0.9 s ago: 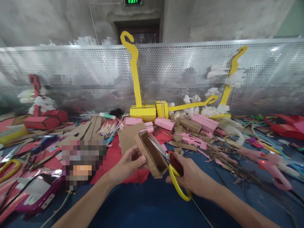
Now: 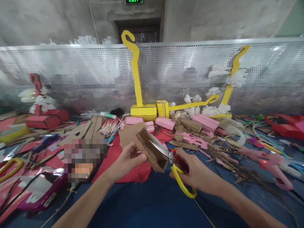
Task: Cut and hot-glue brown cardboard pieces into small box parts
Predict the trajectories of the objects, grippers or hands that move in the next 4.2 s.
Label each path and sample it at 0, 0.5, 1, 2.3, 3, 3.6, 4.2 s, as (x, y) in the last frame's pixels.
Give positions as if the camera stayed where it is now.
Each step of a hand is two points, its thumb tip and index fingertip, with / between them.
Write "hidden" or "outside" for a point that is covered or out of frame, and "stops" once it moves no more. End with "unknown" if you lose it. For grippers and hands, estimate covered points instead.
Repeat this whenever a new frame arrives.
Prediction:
small brown cardboard box: (150, 151) (152, 156) (153, 156) (155, 160) stops
scissors with yellow and red handles: (173, 162) (174, 164) (174, 166) (176, 168) (175, 167) (175, 169) (173, 166)
left hand: (145, 158)/(148, 147) (150, 163)/(151, 153) (149, 162)/(149, 153) (152, 168)/(155, 157) (145, 156)/(149, 145) (143, 157)/(148, 149) (145, 160)/(149, 146)
right hand: (172, 175)/(180, 166) (175, 172)/(177, 167) (169, 171)/(176, 170) (170, 181)/(174, 175) (169, 174)/(174, 170) (170, 179)/(176, 174) (169, 176)/(175, 168)

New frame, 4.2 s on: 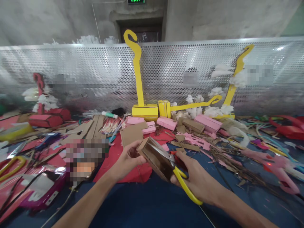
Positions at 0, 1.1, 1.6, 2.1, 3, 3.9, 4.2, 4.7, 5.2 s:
small brown cardboard box: (155, 160) (157, 162) (160, 166) (160, 165) (159, 159) (153, 154) (162, 165) (162, 166) (162, 164)
scissors with yellow and red handles: (175, 167) (176, 168) (177, 169) (177, 169) (181, 163) (181, 166) (178, 169) (178, 169) (184, 155)
left hand: (147, 160)/(151, 146) (149, 166)/(153, 148) (152, 170)/(156, 152) (152, 167)/(155, 152) (150, 158)/(152, 146) (144, 155)/(146, 140) (156, 169)/(158, 154) (157, 171)/(156, 158) (155, 165)/(156, 150)
right hand: (171, 177)/(177, 169) (169, 173)/(177, 170) (170, 174)/(179, 168) (167, 173)/(181, 173) (173, 167)/(180, 160) (172, 173)/(180, 165) (169, 173)/(178, 169) (168, 174)/(178, 170) (175, 158)/(182, 161)

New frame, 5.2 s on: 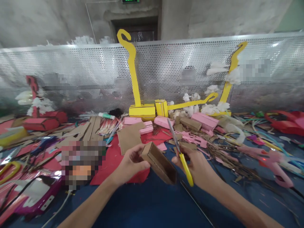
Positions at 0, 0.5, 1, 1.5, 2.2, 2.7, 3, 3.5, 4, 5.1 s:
small brown cardboard box: (158, 163) (156, 164) (156, 165) (156, 168) (154, 168) (155, 167) (152, 161) (144, 159) stops
scissors with yellow and red handles: (180, 153) (171, 162) (172, 165) (171, 166) (170, 169) (174, 166) (180, 155) (176, 161) (179, 161) (175, 163)
left hand: (150, 165)/(152, 150) (149, 165)/(152, 150) (149, 166)/(153, 152) (148, 166)/(152, 154) (146, 168)/(152, 151) (145, 166)/(151, 149) (143, 160)/(145, 144) (142, 159)/(146, 144) (142, 163)/(148, 147) (142, 161)/(149, 149)
right hand: (171, 157)/(178, 160) (168, 174)/(173, 164) (169, 178)/(174, 165) (166, 176)/(174, 170) (167, 180)/(173, 176) (164, 172)/(178, 173) (173, 160)/(178, 157) (171, 171)/(176, 162) (174, 172)/(182, 163) (172, 175)/(179, 164)

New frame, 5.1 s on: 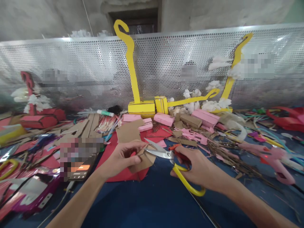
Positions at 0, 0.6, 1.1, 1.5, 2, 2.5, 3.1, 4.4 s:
small brown cardboard box: (142, 158) (141, 159) (141, 158) (145, 163) (142, 163) (139, 169) (138, 175) hidden
scissors with yellow and red handles: (175, 160) (175, 160) (174, 159) (172, 163) (176, 162) (175, 164) (174, 170) (172, 171)
left hand: (141, 159)/(148, 146) (140, 158)/(146, 145) (140, 154)/(146, 146) (144, 161)/(150, 152) (139, 159)/(147, 152) (137, 154)/(146, 160) (134, 159)/(138, 163) unknown
right hand: (172, 173)/(179, 162) (171, 172)/(178, 164) (169, 173)/(176, 160) (166, 176)/(175, 165) (166, 171)/(182, 169) (171, 179)/(173, 162) (165, 185)/(179, 173) (161, 183)/(180, 176)

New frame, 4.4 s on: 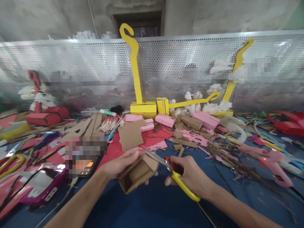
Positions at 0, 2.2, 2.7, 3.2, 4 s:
small brown cardboard box: hidden (145, 172) hidden hidden (141, 157)
scissors with yellow and red handles: (172, 170) (174, 171) (174, 171) (175, 162) (175, 151)
right hand: (162, 181)/(180, 174) (163, 181)/(176, 171) (162, 183)/(181, 175) (164, 168)/(184, 168) (179, 150)/(179, 149)

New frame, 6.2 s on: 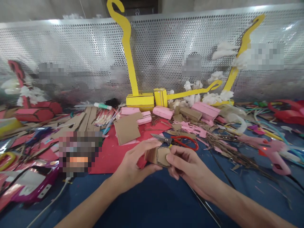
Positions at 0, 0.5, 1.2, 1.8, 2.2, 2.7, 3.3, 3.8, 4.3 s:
small brown cardboard box: (159, 156) (161, 159) (161, 155) (159, 157) (160, 152) (156, 157) (157, 149) (157, 146) (161, 149)
left hand: (160, 167)/(159, 146) (161, 172)/(161, 149) (157, 164)/(159, 145) (158, 166)/(159, 148) (158, 162)/(158, 143) (152, 147)/(150, 145) (158, 152)/(156, 149) (157, 151)/(158, 145) (159, 157)/(161, 149)
right hand: (166, 156)/(174, 165) (167, 158)/(176, 168) (168, 153)/(174, 163) (166, 157)/(172, 166) (169, 151)/(174, 163) (158, 163)/(162, 167) (161, 152)/(165, 160) (160, 153)/(167, 162) (161, 154)/(161, 161)

